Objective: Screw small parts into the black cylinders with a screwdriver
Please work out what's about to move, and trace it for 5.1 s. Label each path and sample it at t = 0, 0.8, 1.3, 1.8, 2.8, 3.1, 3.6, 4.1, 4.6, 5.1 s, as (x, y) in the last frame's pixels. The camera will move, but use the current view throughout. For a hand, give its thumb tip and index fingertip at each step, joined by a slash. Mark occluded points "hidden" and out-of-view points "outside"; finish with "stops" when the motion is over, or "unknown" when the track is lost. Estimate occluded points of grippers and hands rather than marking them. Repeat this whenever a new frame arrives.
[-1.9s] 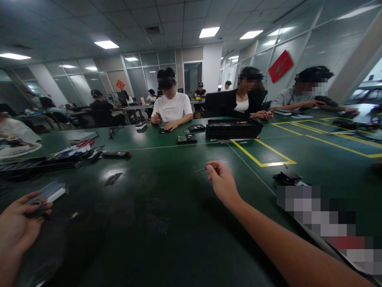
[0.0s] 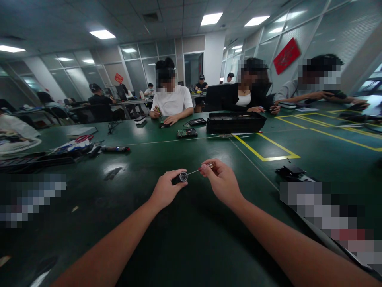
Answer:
right hand: (202, 165)/(201, 167) (200, 165)/(197, 174) (200, 169)/(195, 170) (201, 168)/(197, 168) (204, 165)/(203, 164) (214, 157)/(210, 163) (206, 160)/(204, 164) (204, 165)/(200, 169) stops

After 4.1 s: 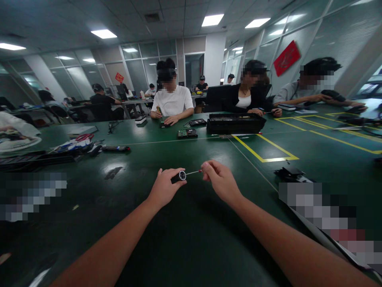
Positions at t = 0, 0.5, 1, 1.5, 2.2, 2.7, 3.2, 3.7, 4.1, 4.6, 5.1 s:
right hand: (204, 164)/(201, 169) (205, 163)/(199, 169) (204, 166)/(199, 167) (214, 158)/(211, 165) (204, 161)/(202, 168) (204, 160)/(203, 170) (203, 165)/(201, 168) (204, 166)/(199, 163) (204, 166)/(202, 162) (204, 165)/(203, 164) (214, 158)/(211, 163)

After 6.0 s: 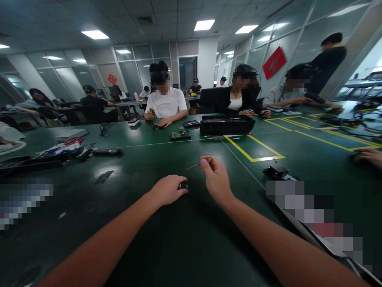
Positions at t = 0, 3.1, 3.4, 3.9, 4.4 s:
small screwdriver: (199, 163) (197, 166) (195, 173) (199, 177) (192, 171)
black cylinder with silver rim: hidden (29, 207) (116, 176) (177, 183) (176, 180)
left hand: (188, 189)/(188, 183) (42, 205)/(43, 189) (116, 175)/(120, 162) (179, 188)/(182, 177) (179, 184)/(182, 173)
right hand: (203, 159)/(200, 159) (199, 161)/(197, 163) (194, 163)/(196, 169) (199, 162)/(199, 170) (196, 164)/(195, 166)

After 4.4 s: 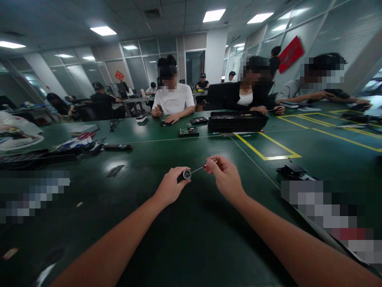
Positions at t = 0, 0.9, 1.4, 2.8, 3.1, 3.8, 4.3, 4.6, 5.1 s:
right hand: (207, 159)/(205, 161) (202, 163)/(209, 171) (203, 164)/(201, 166) (206, 162)/(202, 161) (206, 163)/(203, 161) (213, 155)/(209, 161) (210, 156)/(207, 161) (207, 159)/(206, 165) (209, 162)/(203, 160)

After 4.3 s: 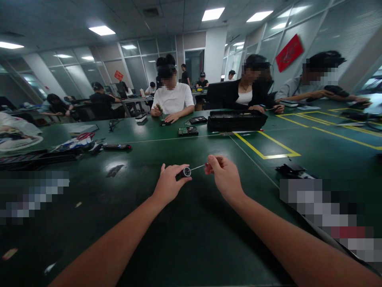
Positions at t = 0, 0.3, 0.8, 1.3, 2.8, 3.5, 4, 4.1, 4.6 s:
black cylinder with silver rim: (184, 173) (183, 173) (183, 174) (182, 174) (180, 168) (193, 186) (187, 183) (185, 185) hidden
left hand: (190, 177)/(190, 166) (189, 177)/(189, 167) (188, 178)/(189, 168) (187, 178)/(189, 168) (186, 170)/(185, 161) (198, 188)/(198, 183) (191, 185)/(193, 182) (191, 185)/(193, 183) (172, 158)/(172, 165)
right hand: (209, 155)/(207, 161) (206, 159)/(205, 164) (208, 161)/(202, 159) (206, 161)/(206, 161) (217, 154)/(213, 157) stops

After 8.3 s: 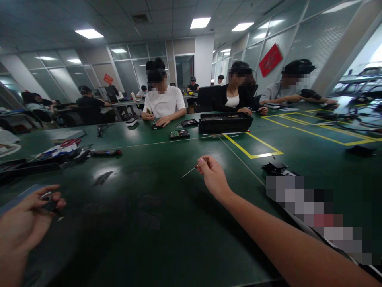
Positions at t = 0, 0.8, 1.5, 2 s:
right hand: (199, 159)/(197, 164) (194, 162)/(193, 163) (195, 163)/(194, 162) (190, 166)/(200, 178)

